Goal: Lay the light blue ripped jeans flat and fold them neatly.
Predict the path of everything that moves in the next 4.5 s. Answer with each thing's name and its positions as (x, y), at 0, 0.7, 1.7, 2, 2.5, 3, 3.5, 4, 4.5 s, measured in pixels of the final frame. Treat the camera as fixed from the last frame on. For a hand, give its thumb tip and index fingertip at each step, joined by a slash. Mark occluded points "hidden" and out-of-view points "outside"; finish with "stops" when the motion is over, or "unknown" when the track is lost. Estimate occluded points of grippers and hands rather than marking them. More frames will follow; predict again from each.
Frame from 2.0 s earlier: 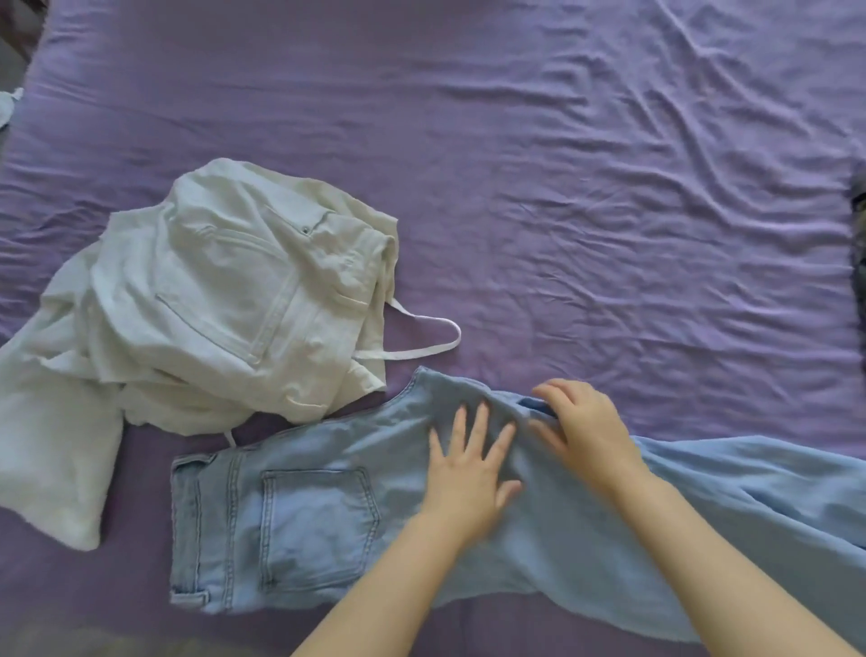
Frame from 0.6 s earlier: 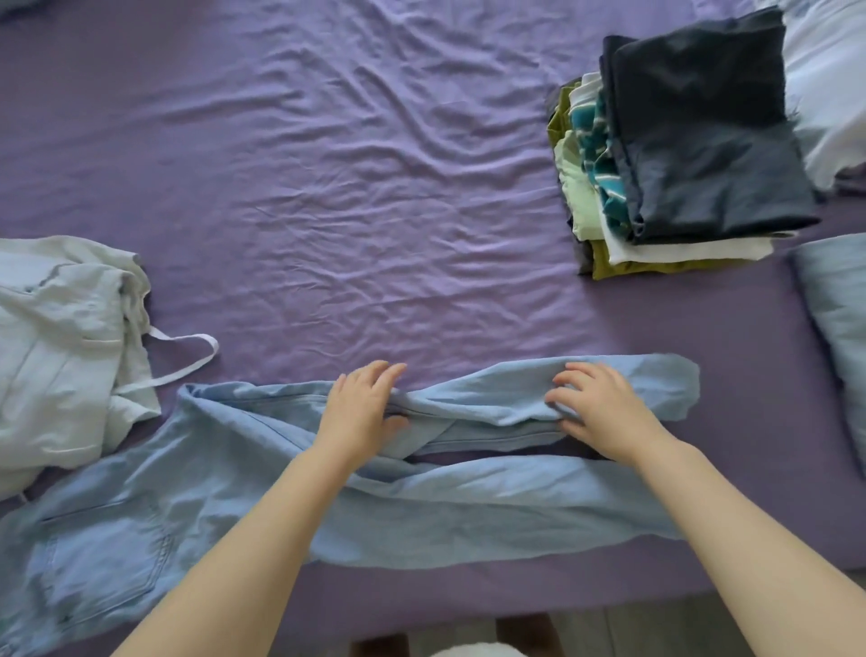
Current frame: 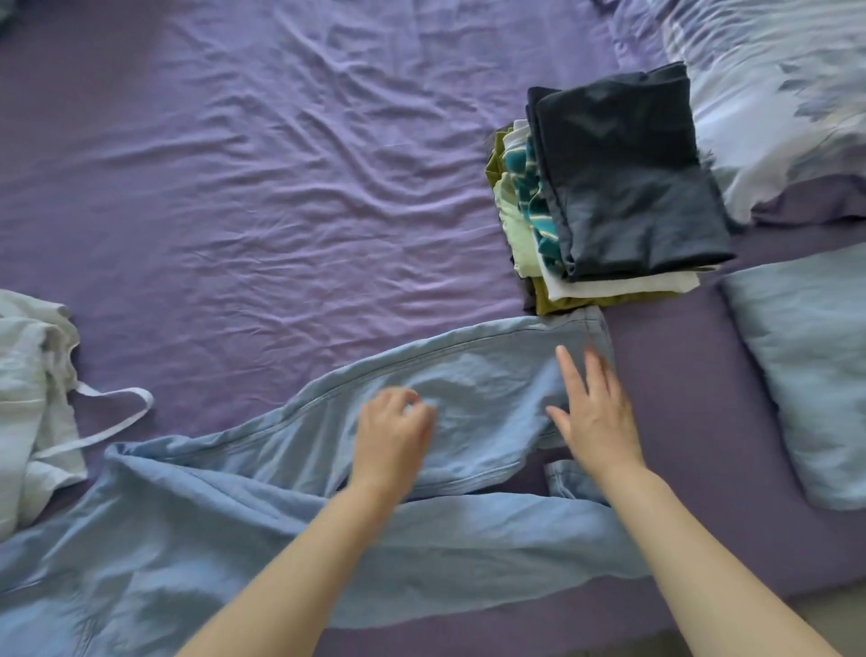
light blue jeans: (271, 522) (295, 525) (306, 490) (304, 500) (342, 495) (351, 490) (363, 477) (391, 493) (460, 491)
left hand: (422, 429)/(425, 421) (572, 527)/(560, 500) (535, 421)/(536, 398) (493, 469)/(498, 449) (416, 394)/(403, 382) (417, 406)/(407, 386) (417, 382)/(401, 381) (493, 397)/(472, 395) (580, 362)/(577, 360)
right hand: (549, 407)/(568, 345) (600, 415)/(615, 366) (649, 411)/(668, 398) (661, 423)/(669, 418) (622, 409)/(634, 358) (606, 371)/(630, 363) (584, 358)/(609, 332) (640, 367)/(645, 380) (653, 402)/(670, 401)

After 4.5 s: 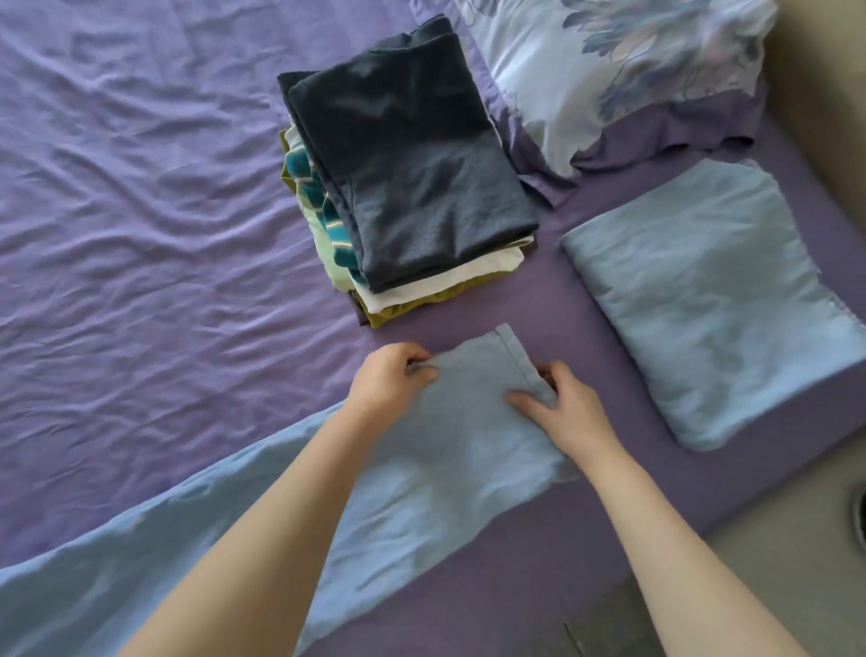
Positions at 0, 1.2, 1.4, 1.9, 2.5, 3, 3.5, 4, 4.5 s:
light blue jeans: (365, 522) (216, 573) (204, 576) (176, 593) (244, 540) (244, 540) (244, 540) (210, 547) (192, 567)
left hand: (432, 367)/(429, 365) (446, 536)/(441, 521) (435, 520)/(441, 524) (295, 603)/(303, 552) (179, 654)/(115, 612) outside outside outside outside
right hand: (509, 392)/(529, 385) (505, 496)/(496, 476) (501, 491)/(493, 475) (461, 521)/(455, 496) (204, 622)/(166, 556) outside outside outside outside

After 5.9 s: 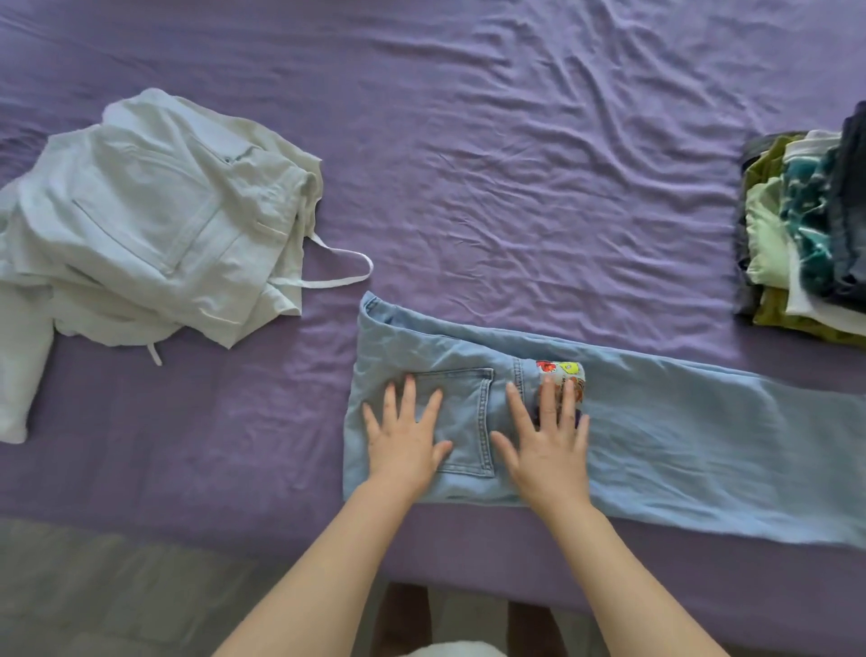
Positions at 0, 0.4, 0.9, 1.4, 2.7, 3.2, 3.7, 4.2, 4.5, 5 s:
light blue jeans: (602, 433) (573, 426) (572, 430) (667, 435) (694, 446) (789, 467) outside outside outside outside
left hand: (451, 436)/(437, 382) (404, 412)/(376, 347) (416, 387)/(418, 335) (650, 403)/(653, 346) (675, 440)/(603, 375) (738, 434)/(723, 428) outside outside outside outside
right hand: (494, 433)/(516, 381) (433, 435)/(441, 390) (412, 403)/(437, 347) (656, 442)/(644, 364) (814, 453)/(835, 460) outside outside outside outside outside

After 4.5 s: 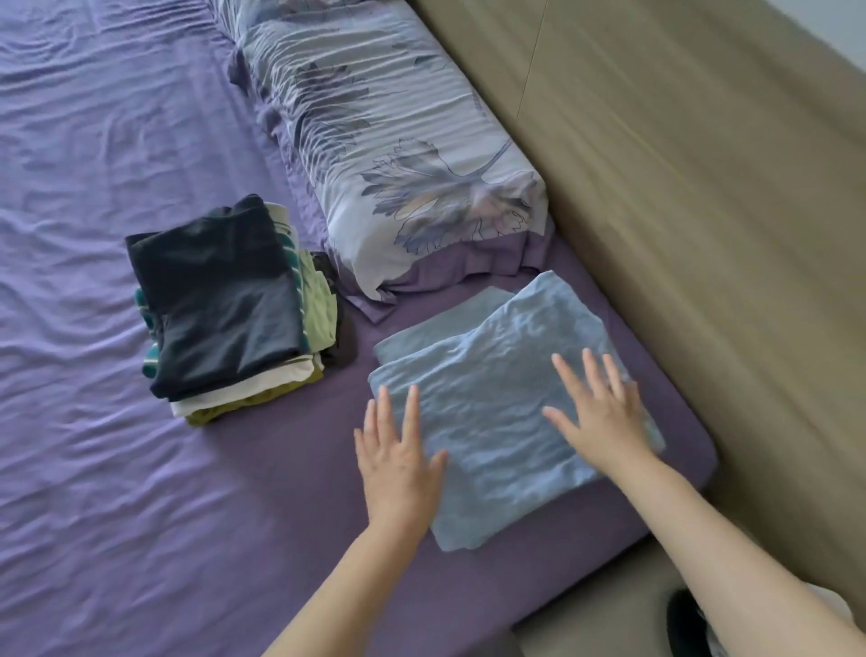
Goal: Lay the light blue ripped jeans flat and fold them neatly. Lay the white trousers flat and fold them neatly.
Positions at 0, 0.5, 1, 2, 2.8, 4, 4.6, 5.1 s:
left hand: (444, 442)/(405, 380) (497, 478)/(462, 399) (340, 568)/(331, 553) unknown
right hand: (546, 405)/(561, 350) (491, 425)/(509, 372) (387, 524)/(394, 474) unknown

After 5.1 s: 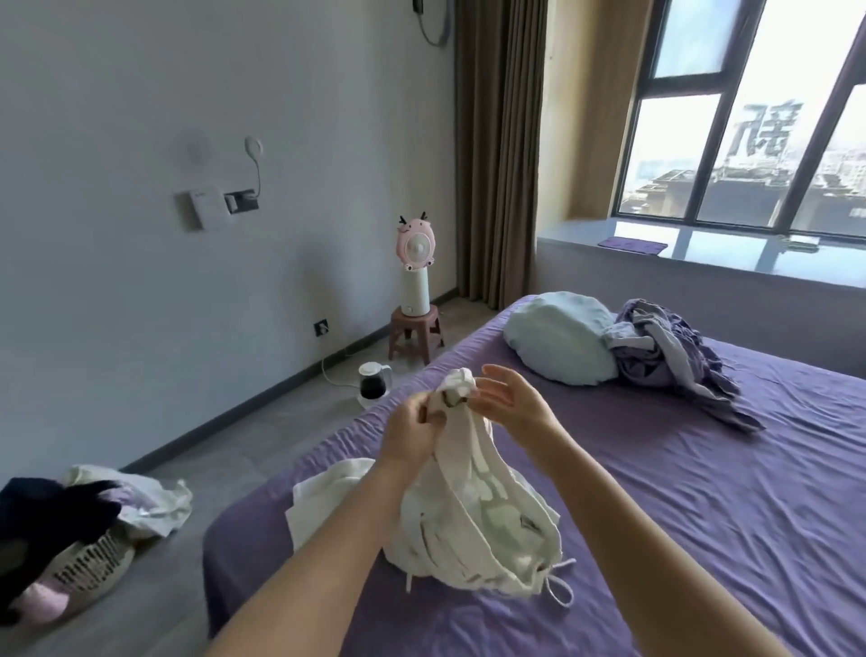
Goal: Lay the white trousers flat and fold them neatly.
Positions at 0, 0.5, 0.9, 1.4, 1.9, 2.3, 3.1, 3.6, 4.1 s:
white trousers: (453, 501) (345, 485) (306, 488) (350, 507) (432, 605) (574, 656) outside hidden hidden
left hand: (438, 412)/(445, 395) (308, 321)/(319, 314) (262, 325)/(279, 315) (321, 462)/(301, 392) (397, 550)/(410, 544) (521, 439)/(531, 430) outside unknown
right hand: (466, 403)/(477, 375) (371, 502)/(388, 447) (327, 487)/(338, 477) (464, 395)/(472, 386) (672, 484)/(678, 474) outside unknown

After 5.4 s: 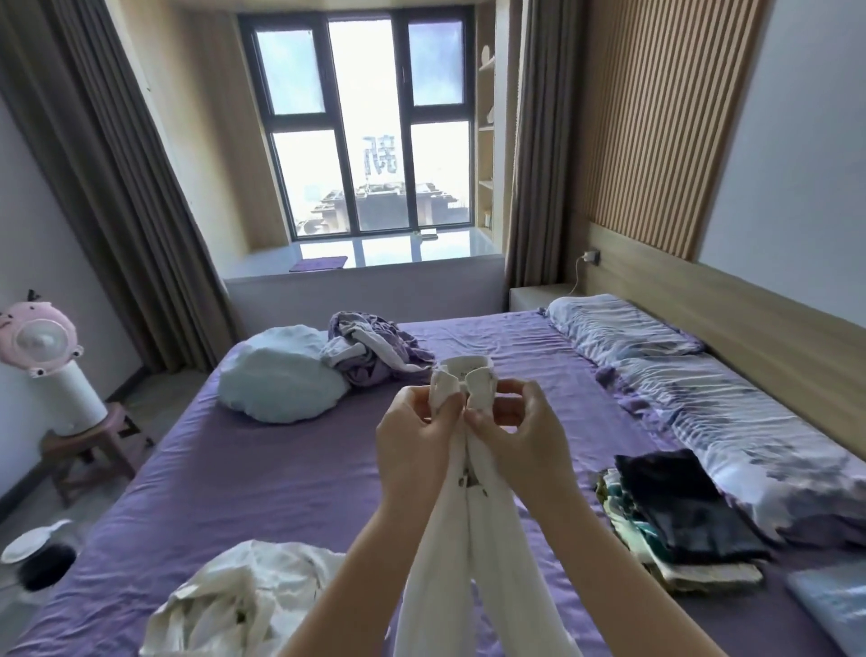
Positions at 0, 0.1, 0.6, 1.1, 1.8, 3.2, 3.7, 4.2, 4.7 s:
white trousers: (474, 542) (473, 546) (489, 504) (518, 329) (438, 473) (423, 471) (556, 505) outside outside
left hand: (458, 392)/(449, 399) (460, 390)/(453, 399) (459, 346)/(452, 372) (436, 89)/(436, 128) (493, 327)/(426, 337) (392, 286)/(311, 326) (445, 319)/(395, 363) (366, 644)/outside outside
right hand: (466, 408)/(488, 388) (464, 406)/(489, 391) (523, 411)/(510, 387) (550, 237)/(540, 228) (413, 400)/(427, 365) (525, 349)/(522, 363) (638, 327)/(649, 346) (500, 622)/(507, 630) outside

